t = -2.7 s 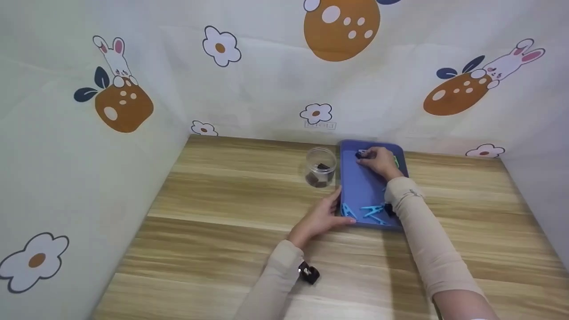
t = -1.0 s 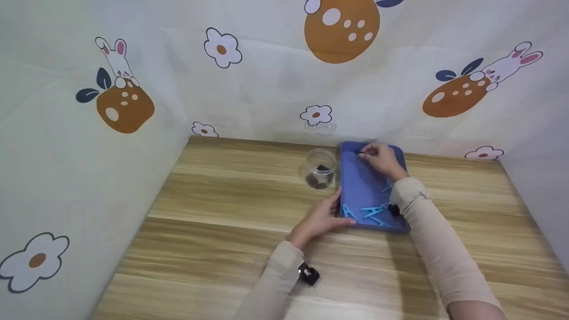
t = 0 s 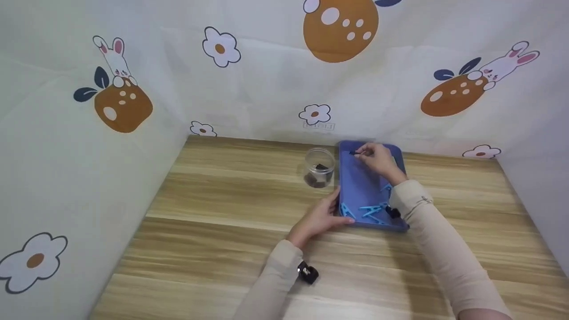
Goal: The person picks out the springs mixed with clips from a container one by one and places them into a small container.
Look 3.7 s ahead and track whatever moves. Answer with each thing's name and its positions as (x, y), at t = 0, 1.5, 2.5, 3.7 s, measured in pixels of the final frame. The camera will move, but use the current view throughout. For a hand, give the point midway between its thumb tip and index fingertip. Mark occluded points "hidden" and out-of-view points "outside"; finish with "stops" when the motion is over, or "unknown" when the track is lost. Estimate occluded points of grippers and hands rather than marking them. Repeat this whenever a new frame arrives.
small black spring: (353, 152) (338, 154) (329, 157) (325, 159)
right hand: (354, 157) (339, 159) (329, 161) (326, 162)

